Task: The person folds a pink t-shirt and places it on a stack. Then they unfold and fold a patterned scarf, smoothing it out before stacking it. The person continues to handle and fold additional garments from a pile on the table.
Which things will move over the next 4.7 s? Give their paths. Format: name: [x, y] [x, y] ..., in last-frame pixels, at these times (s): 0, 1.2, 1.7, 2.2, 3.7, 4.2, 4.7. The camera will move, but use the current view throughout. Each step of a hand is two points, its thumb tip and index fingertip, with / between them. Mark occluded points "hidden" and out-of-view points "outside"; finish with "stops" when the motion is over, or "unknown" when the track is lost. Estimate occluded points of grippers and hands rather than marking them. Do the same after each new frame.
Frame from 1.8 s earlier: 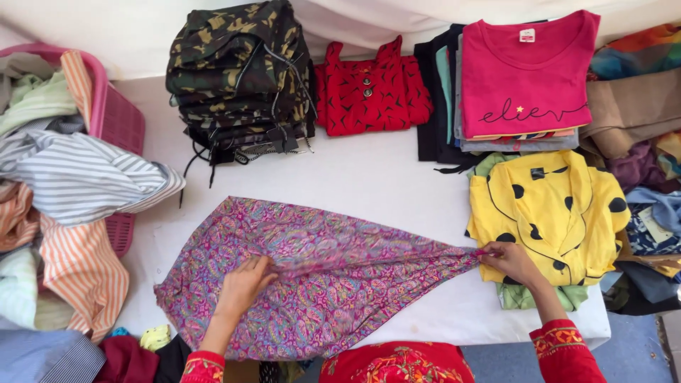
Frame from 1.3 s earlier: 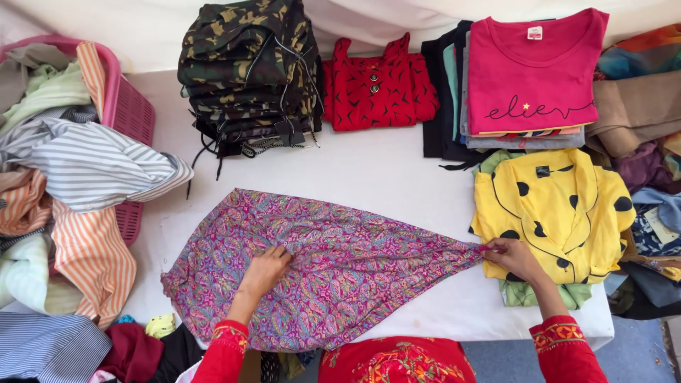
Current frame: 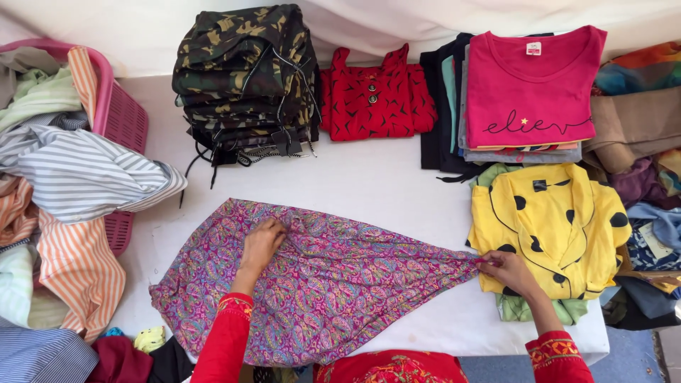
purple paisley scarf: [303, 279] [302, 291] [308, 281] [305, 285] [279, 267] [275, 269] [265, 273]
left hand: [285, 236]/[282, 226] [255, 248]/[252, 239] [261, 216]/[243, 214] [337, 181]/[330, 172] [382, 230]/[369, 221] [391, 261]/[382, 234] [388, 258]/[385, 245]
right hand: [479, 266]/[481, 265] [495, 260]/[494, 258] [493, 257]/[490, 252] [442, 246]/[437, 234] [381, 244]/[381, 236] [384, 245]/[386, 227] [405, 251]/[398, 225]

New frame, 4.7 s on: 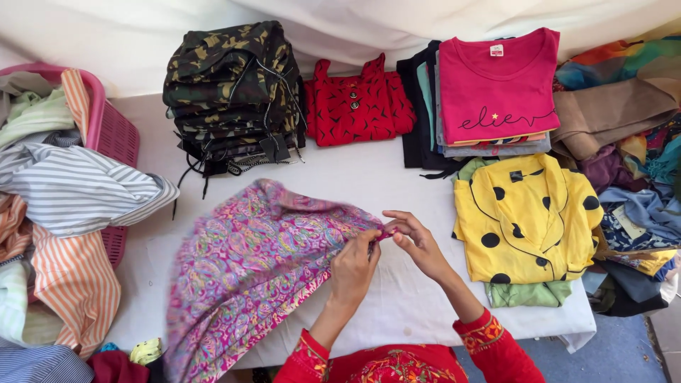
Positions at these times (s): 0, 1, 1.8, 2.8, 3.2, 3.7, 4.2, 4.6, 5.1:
purple paisley scarf: [261, 266] [280, 281] [294, 268] [327, 250] [328, 256] [336, 256] [330, 263] [333, 262] [367, 248]
left hand: [377, 244]/[373, 231] [356, 235]/[363, 223] [390, 184]/[388, 182] [351, 290]/[337, 263] [275, 325]/[261, 315] [214, 364]/[203, 363] [225, 355]/[212, 352] [235, 314]/[217, 330] [297, 257]/[287, 237]
right hand: [393, 237]/[386, 214] [413, 274]/[418, 259] [438, 255]/[444, 241] [436, 275]/[433, 250] [434, 274]/[436, 249] [449, 266]/[457, 240] [445, 270]/[459, 240] [442, 269]/[458, 237] [443, 273]/[428, 247]

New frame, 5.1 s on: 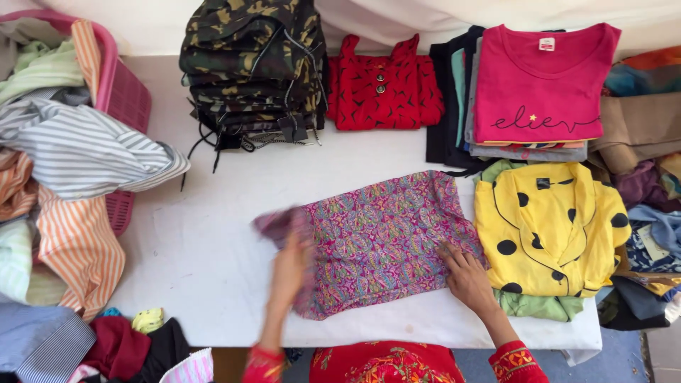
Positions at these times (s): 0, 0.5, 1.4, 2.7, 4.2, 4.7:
purple paisley scarf: [375, 243] [398, 232] [405, 228] [400, 227] [359, 238] [364, 245]
left hand: [304, 247]/[296, 225] [445, 263]/[442, 244] [401, 313]/[404, 295] [347, 189]/[342, 188] [331, 270]/[331, 260] [374, 189]/[372, 183]
right hand: [452, 276]/[439, 248] [444, 236]/[455, 225] [410, 244]/[425, 221] [419, 184]/[426, 173] [420, 263]/[415, 253] [415, 264]/[412, 242]

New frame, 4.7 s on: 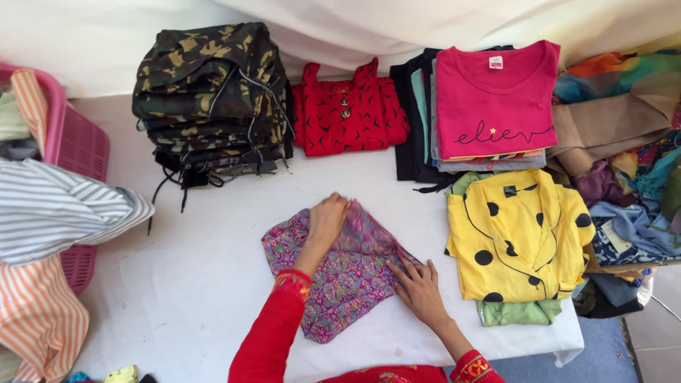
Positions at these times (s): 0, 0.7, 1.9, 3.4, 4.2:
purple paisley scarf: [343, 268] [343, 254] [346, 259] [362, 257] [379, 234]
left hand: [347, 211]/[344, 206] [320, 330]/[313, 309] [350, 351]/[345, 342] [321, 236]/[315, 233] [375, 261]/[359, 246]
right hand: [395, 285]/[389, 262] [405, 283]/[395, 262] [421, 282]/[419, 280] [408, 284]/[415, 268] [398, 262]/[402, 245]

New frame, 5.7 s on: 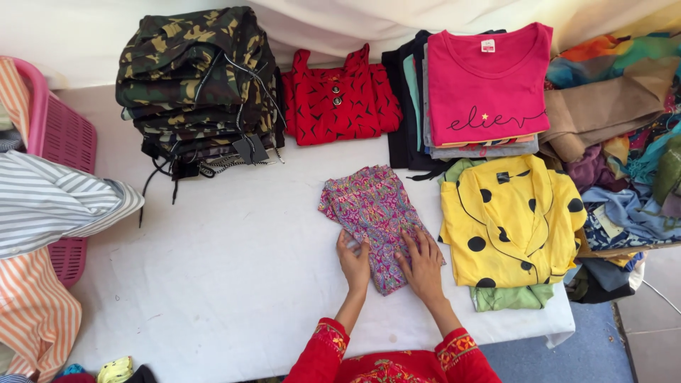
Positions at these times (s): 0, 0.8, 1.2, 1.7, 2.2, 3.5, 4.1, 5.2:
purple paisley scarf: [378, 221] [392, 219] [369, 243] [370, 240] [368, 240] [358, 239] [356, 247] [345, 244]
left hand: [366, 238]/[345, 229] [360, 201]/[356, 199] [323, 245]/[310, 241] [319, 231]/[308, 216] [358, 237]/[344, 212] [418, 316]/[417, 287] [352, 266]/[333, 266] [342, 284]/[332, 279]
right hand: [396, 256]/[404, 233] [406, 278]/[401, 259] [398, 295]/[391, 274] [386, 302]/[386, 271] [386, 306]/[388, 273] [374, 232]/[386, 210] [374, 237]/[387, 218] [372, 258]/[385, 246]

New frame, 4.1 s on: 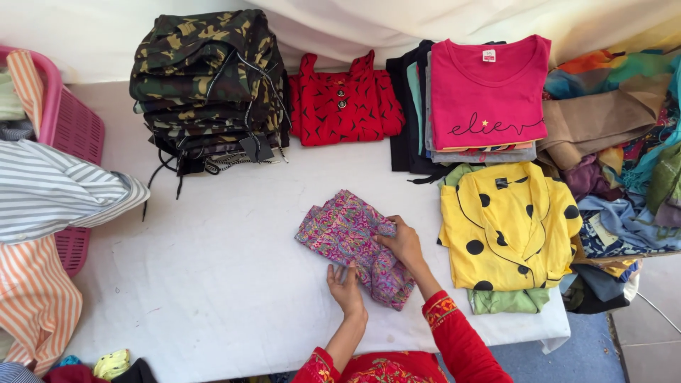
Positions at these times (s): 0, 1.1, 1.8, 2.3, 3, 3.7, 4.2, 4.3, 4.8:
purple paisley scarf: [356, 245] [345, 242] [354, 241] [354, 245] [358, 220] [354, 252] [353, 248] [355, 249] [354, 256]
left hand: [352, 264]/[333, 264] [341, 281]/[332, 276] [329, 253]/[321, 250] [351, 259]/[338, 231] [338, 256]/[338, 241] [346, 288]/[339, 272] [342, 289]/[343, 275] [357, 293]/[345, 272] [334, 297]/[333, 294]
right hand: [374, 235]/[387, 216] [372, 256]/[384, 245] [384, 247]/[394, 245] [367, 249]/[378, 220] [395, 234]/[393, 225] [380, 276]/[379, 258] [390, 266]/[387, 258] [390, 266]/[387, 259] [395, 281]/[391, 273]

